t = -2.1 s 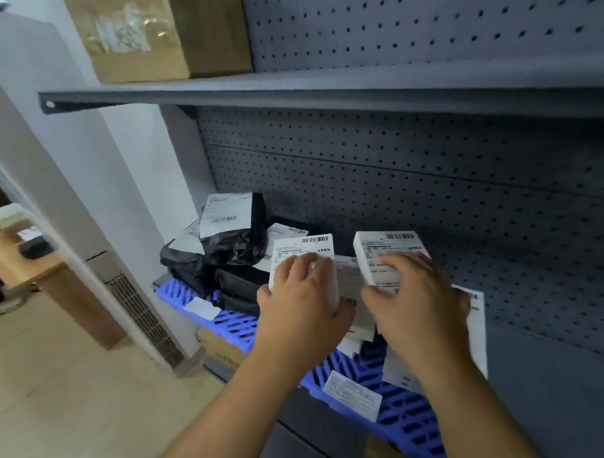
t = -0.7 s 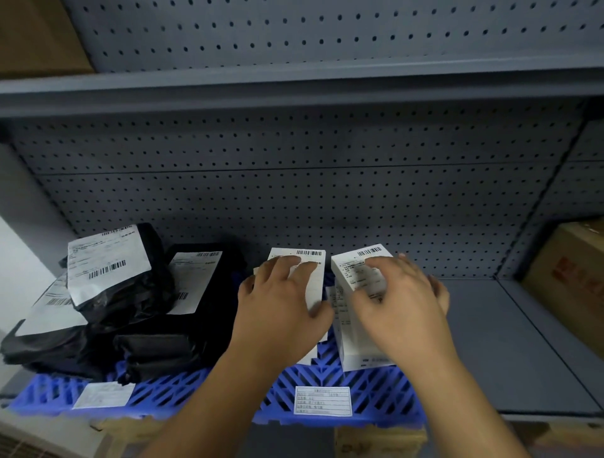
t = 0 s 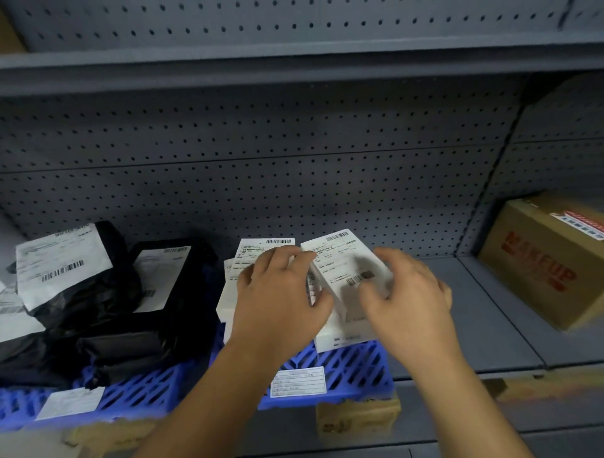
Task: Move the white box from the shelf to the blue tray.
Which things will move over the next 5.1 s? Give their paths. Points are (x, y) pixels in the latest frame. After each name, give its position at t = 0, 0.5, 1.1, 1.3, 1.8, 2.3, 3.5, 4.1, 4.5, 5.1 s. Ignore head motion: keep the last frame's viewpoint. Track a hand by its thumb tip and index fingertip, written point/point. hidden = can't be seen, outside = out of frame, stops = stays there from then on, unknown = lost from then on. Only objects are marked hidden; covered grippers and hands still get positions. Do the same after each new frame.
left hand: (329, 284)/(314, 247) (464, 294)/(441, 251) outside outside outside outside outside unknown
right hand: (366, 282)/(373, 249) (498, 297)/(506, 261) outside outside outside unknown

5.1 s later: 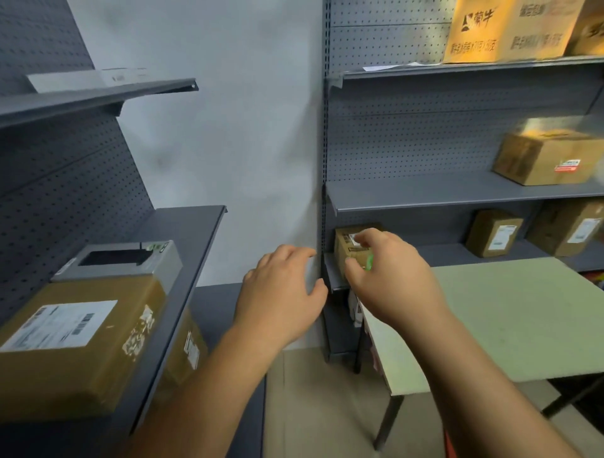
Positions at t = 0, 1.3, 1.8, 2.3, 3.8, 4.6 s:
white box with shipping label: (66, 81) (66, 81) (66, 81) (66, 81) (76, 92) (62, 96)
left hand: (320, 275)/(312, 244) (294, 166)/(291, 154) (300, 138)/(295, 131) (266, 110)/(259, 97) (107, 58)/(99, 67) (122, 67)/(98, 70)
right hand: (351, 259)/(355, 243) (309, 159)/(313, 154) (309, 133)/(310, 128) (268, 102)/(266, 97) (118, 57)/(111, 65) (123, 65)/(119, 74)

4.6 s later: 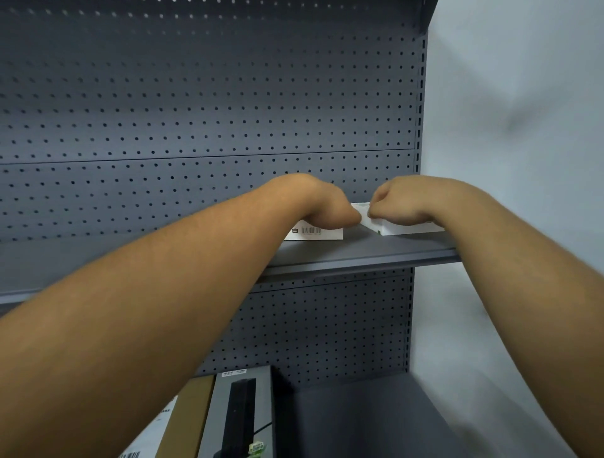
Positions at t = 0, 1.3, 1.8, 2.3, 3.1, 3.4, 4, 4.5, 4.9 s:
white box with shipping label: (316, 229) (89, 207) outside outside hidden hidden hidden hidden hidden
white box with shipping label: (401, 223) (125, 212) outside outside hidden hidden hidden hidden hidden
left hand: (354, 215)/(338, 212) (94, 212)/(68, 229) outside outside unknown
right hand: (372, 209)/(377, 216) (122, 210)/(134, 203) outside outside unknown

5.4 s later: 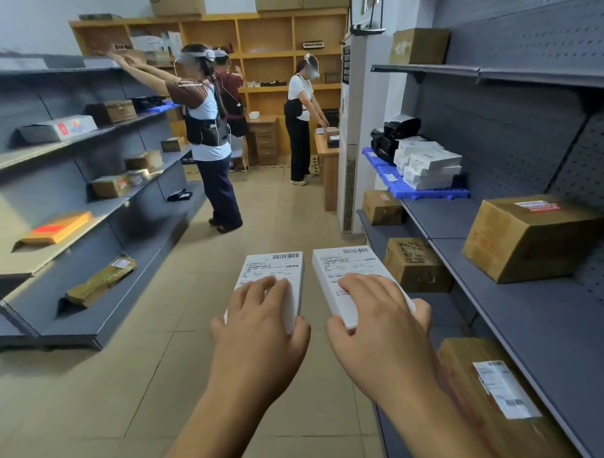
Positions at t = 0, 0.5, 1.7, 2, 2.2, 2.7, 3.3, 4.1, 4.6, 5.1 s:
white box with shipping label: (269, 288) (289, 231) (289, 172) (293, 165) (291, 163) (277, 151) (298, 142) (331, 121) (352, 117) (391, 115)
white box with shipping label: (359, 280) (355, 215) (328, 161) (330, 155) (326, 154) (307, 143) (325, 134) (352, 119) (371, 117) (408, 115)
left hand: (299, 309)/(287, 275) (315, 241)/(305, 219) (304, 175)/(298, 163) (308, 167)/(301, 156) (305, 164)/(299, 154) (286, 152)/(282, 143) (307, 141)/(304, 134) (336, 123)/(337, 117) (355, 119)/(358, 114) (390, 119)/(396, 112)
right hand: (338, 316)/(336, 283) (341, 235)/(339, 217) (317, 170)/(319, 163) (320, 164)/(321, 157) (317, 162)/(318, 156) (299, 150)/(301, 146) (318, 140)/(319, 136) (342, 125)/(347, 121) (359, 121)/(368, 119) (393, 120)/(404, 117)

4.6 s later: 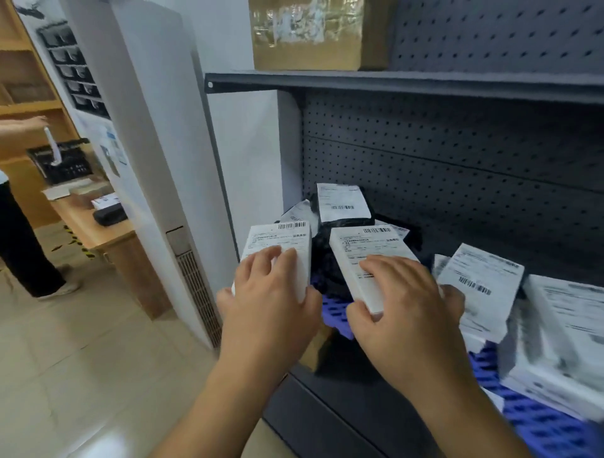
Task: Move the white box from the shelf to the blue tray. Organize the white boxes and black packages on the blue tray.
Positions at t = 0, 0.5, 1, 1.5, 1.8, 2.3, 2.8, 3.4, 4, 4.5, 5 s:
white box with shipping label: (477, 288) (477, 288) (477, 288) (477, 288) (477, 288) (477, 288) (477, 288) (477, 288) (477, 288) (477, 288) (464, 312)
white box with shipping label: (571, 321) (571, 321) (571, 321) (571, 321) (571, 321) (571, 321) (571, 321) (571, 321) (571, 321) outside outside
white box with shipping label: (275, 262) (412, 230) (490, 243) (507, 256) (504, 261) (512, 261) (498, 258) (498, 258) (498, 258) (498, 258) (492, 260)
white box with shipping label: (379, 263) (521, 242) outside outside outside outside outside outside outside outside outside
stack of white boxes: (547, 378) (547, 378) (547, 378) (547, 378) (547, 378) (547, 378) (547, 378) (547, 378) (547, 378) (556, 393) (547, 387)
stack of white boxes: (467, 335) (467, 335) (467, 335) (467, 335) (467, 335) (467, 335) (467, 335) (467, 335) (467, 335) (467, 335) (453, 332)
left hand: (311, 281)/(298, 249) (449, 255)/(432, 222) (520, 272)/(507, 230) (530, 287)/(527, 240) (530, 286)/(529, 242) (533, 263)/(532, 240) (495, 236)/(501, 227) (419, 222)/(431, 227) (419, 258)/(453, 263) (434, 265)/(475, 264) (435, 269)/(461, 267)
right hand: (359, 299)/(358, 267) (498, 273)/(493, 245) (591, 298)/(599, 268) (593, 308)/outside (585, 301)/(591, 284) outside outside outside outside outside outside

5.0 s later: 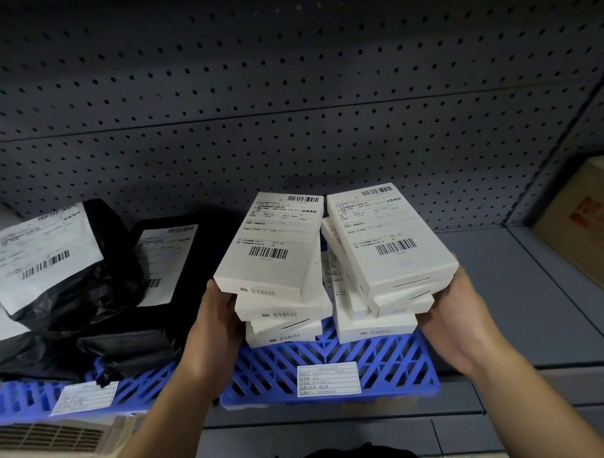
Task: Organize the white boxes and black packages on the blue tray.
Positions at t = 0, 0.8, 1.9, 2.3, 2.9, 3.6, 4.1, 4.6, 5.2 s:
white box with shipping label: (282, 305) (287, 304) (285, 300) (282, 300) (281, 302) (269, 303) stops
white box with shipping label: (400, 297) (390, 291) (381, 287) (378, 287) (375, 293) (359, 310) (354, 314) (339, 313) (337, 304)
white box with shipping label: (390, 238) (380, 238) (376, 234) (372, 234) (371, 234) (365, 242) (365, 243) (359, 242) (359, 239)
stack of white boxes: (377, 321) (366, 319) (362, 317) (360, 318) (359, 321) (356, 325) (355, 327) stops
left hand: (229, 277)/(256, 256) (231, 274)/(257, 259) (239, 266)/(272, 253) (249, 271)/(279, 258) (235, 266)/(265, 250) (232, 262)/(265, 252) (234, 260)/(265, 250) (221, 262)/(253, 247) (225, 263)/(261, 249)
right hand: (438, 258)/(396, 252) (421, 265)/(384, 255) (415, 259)/(375, 253) (412, 262)/(372, 252) (436, 255)/(387, 250) (433, 250)/(378, 253) (428, 255)/(376, 255) (422, 257)/(376, 247) (418, 258)/(373, 255)

